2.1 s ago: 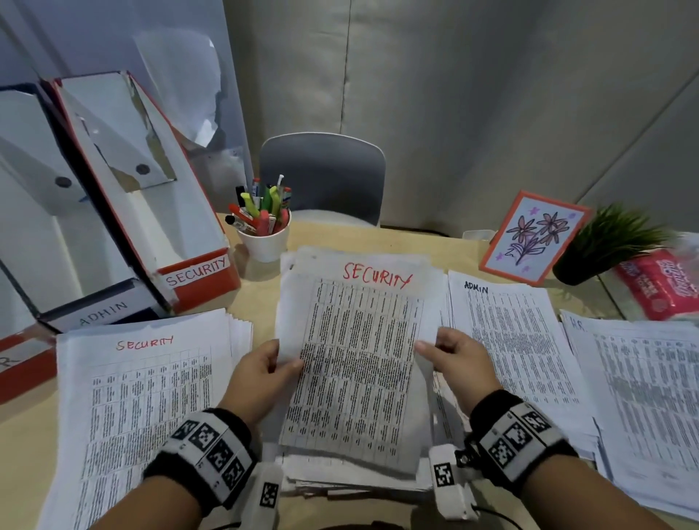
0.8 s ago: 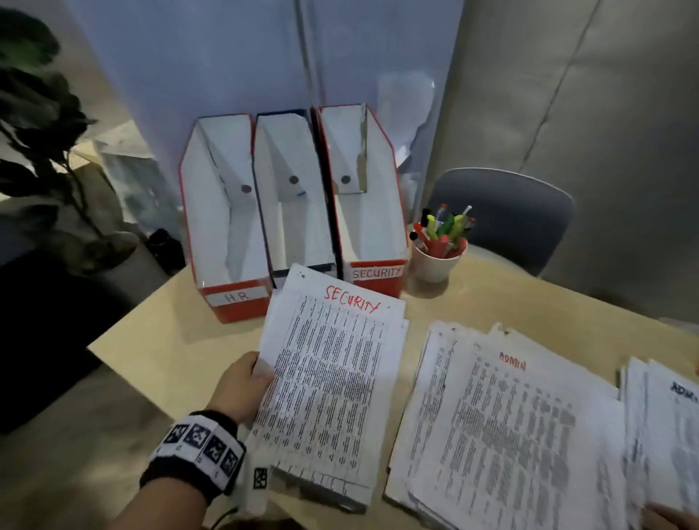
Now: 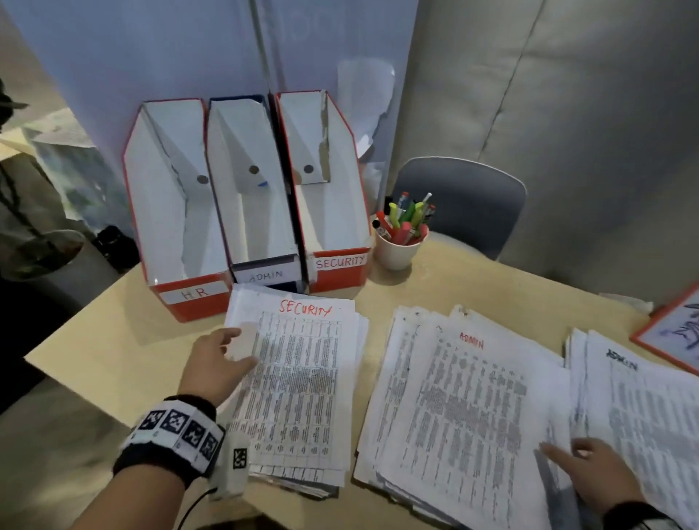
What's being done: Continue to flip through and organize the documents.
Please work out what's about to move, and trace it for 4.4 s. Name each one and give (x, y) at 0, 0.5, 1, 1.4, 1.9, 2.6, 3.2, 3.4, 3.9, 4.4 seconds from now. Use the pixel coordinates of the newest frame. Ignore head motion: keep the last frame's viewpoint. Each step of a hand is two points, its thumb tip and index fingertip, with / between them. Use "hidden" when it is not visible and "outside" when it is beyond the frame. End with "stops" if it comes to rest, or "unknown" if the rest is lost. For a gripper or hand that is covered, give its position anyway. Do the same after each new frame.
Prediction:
printed sheets marked ADMIN in small red letters: (467, 421) (466, 421) (458, 426) (421, 381) (503, 418) (459, 405) (475, 408) (474, 470) (479, 495) (472, 444)
left hand: (256, 358)/(240, 332) (407, 408)/(396, 389) (414, 414)/(403, 399) (374, 378)/(378, 377) (319, 359)/(327, 364) (402, 390)/(400, 379) (421, 384)/(424, 389) (401, 364)/(403, 378) (432, 401)/(410, 376) (408, 353)/(412, 385)
right hand: (535, 447)/(561, 462) (518, 442)/(558, 463) (524, 440)/(550, 451) (532, 456)/(566, 454) (567, 453)/(574, 473) (548, 441)/(552, 454) (529, 441)/(525, 428) (539, 456)/(529, 446) (531, 480)/(533, 473) (530, 446)/(526, 447)

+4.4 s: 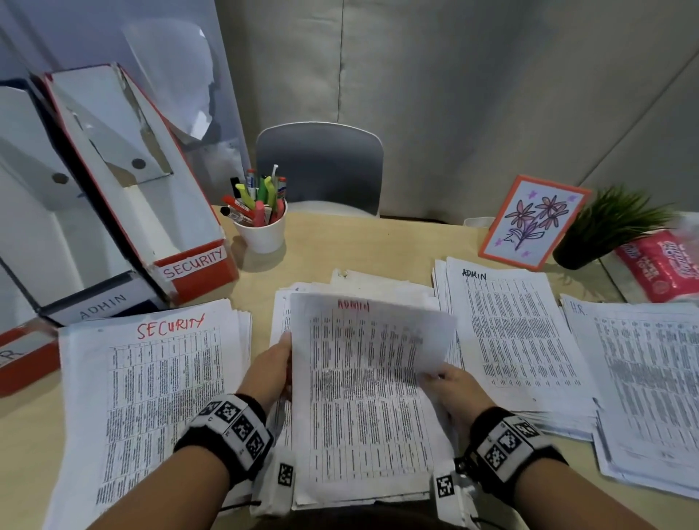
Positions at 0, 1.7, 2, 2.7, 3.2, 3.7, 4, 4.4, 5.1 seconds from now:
printed sheets marked ADMIN in small red letters: (366, 396) (499, 331) (499, 329) (507, 332) stops
printed sheets marked HR in red: (383, 360) (383, 360) (383, 360) (356, 382) (373, 378) (385, 395) (376, 376) (352, 381) (341, 400)
right hand: (415, 375)/(413, 377) (560, 327)/(560, 328) (540, 318)/(543, 308) (403, 370)/(421, 365) (439, 368)/(427, 368) (456, 376)/(447, 369) (437, 371)/(429, 358) (414, 373)/(416, 362) (400, 385)/(399, 367)

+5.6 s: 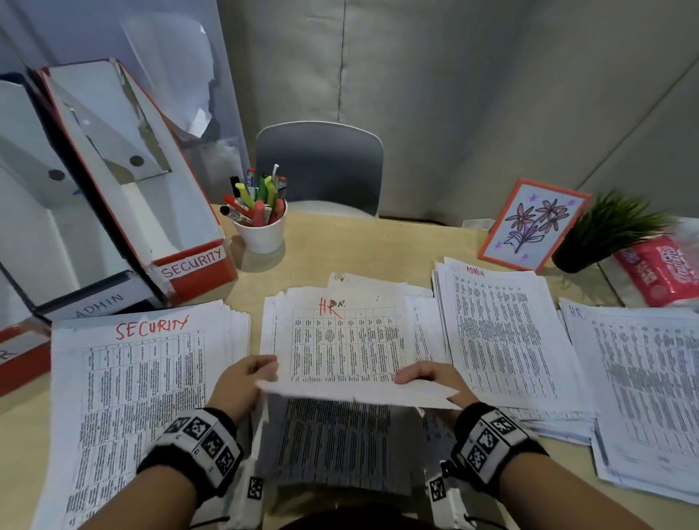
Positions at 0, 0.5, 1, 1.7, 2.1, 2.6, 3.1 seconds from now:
printed sheets marked HR in red: (349, 421) (359, 426) (345, 417) (344, 410) (348, 415) (369, 420) (362, 415)
left hand: (277, 371)/(277, 362) (275, 372)/(261, 355) (268, 385)/(273, 377) (266, 393)/(280, 401) (262, 373)/(280, 362) (291, 392)/(276, 367) (272, 362)/(278, 360)
right hand: (405, 387)/(399, 383) (411, 391)/(408, 387) (403, 387)/(399, 383) (400, 382)/(398, 374) (408, 392)/(403, 385) (429, 396)/(433, 392) (416, 392)/(407, 379)

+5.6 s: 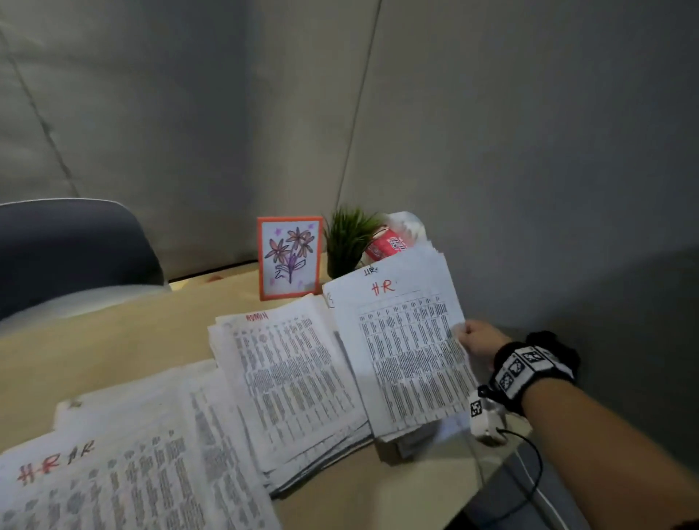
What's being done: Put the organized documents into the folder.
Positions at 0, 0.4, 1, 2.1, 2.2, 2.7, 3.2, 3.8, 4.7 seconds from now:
printed sheets marked H.R in red and black: (98, 492) (98, 492) (98, 492) (206, 484) (216, 473) (236, 441) outside outside (210, 516)

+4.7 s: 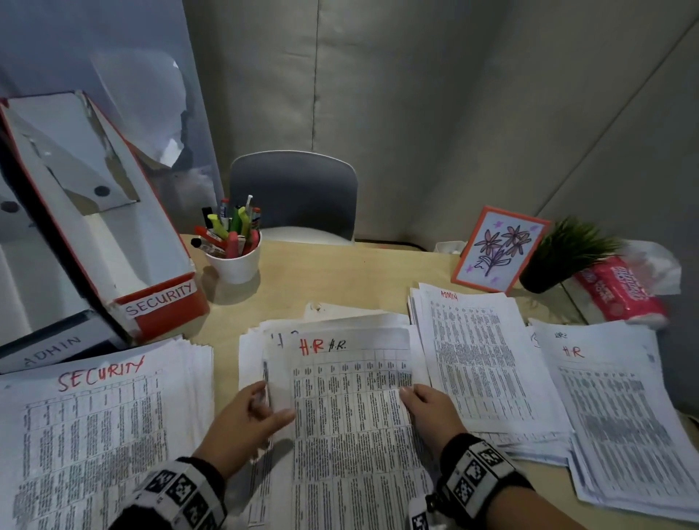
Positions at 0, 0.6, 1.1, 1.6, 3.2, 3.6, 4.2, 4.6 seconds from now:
printed sheets marked H.R in red and black: (349, 437) (322, 365) (315, 350) hidden (616, 410) stops
printed sheet marked SECURITY in small red letters: (321, 396) (321, 396) (321, 396) (321, 396) (321, 396) (330, 422) (394, 371) (377, 386)
left hand: (293, 410)/(273, 383) (266, 350)/(269, 349) (261, 376)/(265, 361) unknown
right hand: (400, 389)/(406, 410) (395, 346)/(390, 341) (391, 365)/(383, 368) unknown

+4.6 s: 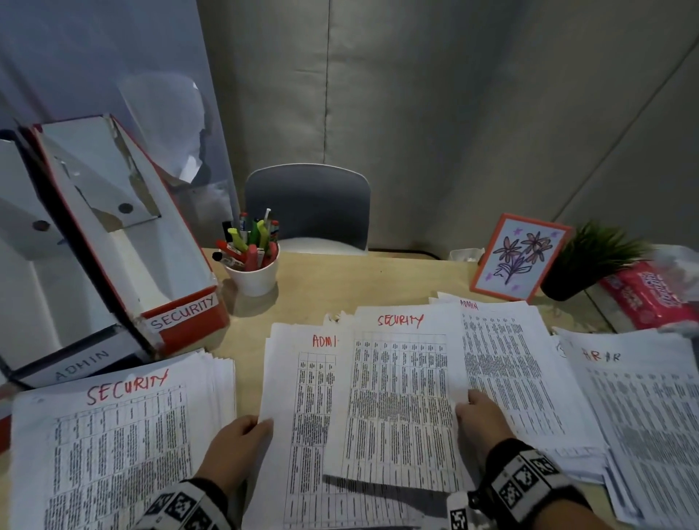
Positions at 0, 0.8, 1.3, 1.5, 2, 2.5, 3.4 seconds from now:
printed sheet marked SECURITY in small red letters: (399, 399) (289, 421) (104, 496) (115, 479) stops
printed sheets marked ADMIN in large red letters: (306, 432) (306, 432) (306, 432) (306, 432) (347, 408) (427, 379) (365, 437)
left hand: (269, 419)/(269, 437) (243, 433)/(245, 435) outside (67, 515)/(18, 498) (286, 430)/(268, 420) (273, 434)/(265, 422) (270, 451)/(295, 448)
right hand: (463, 416)/(451, 412) (396, 423)/(400, 421) (376, 427)/(411, 426) (380, 427)/(406, 409) (421, 413)/(420, 416) (493, 399)/(487, 389) (409, 419)/(403, 401)

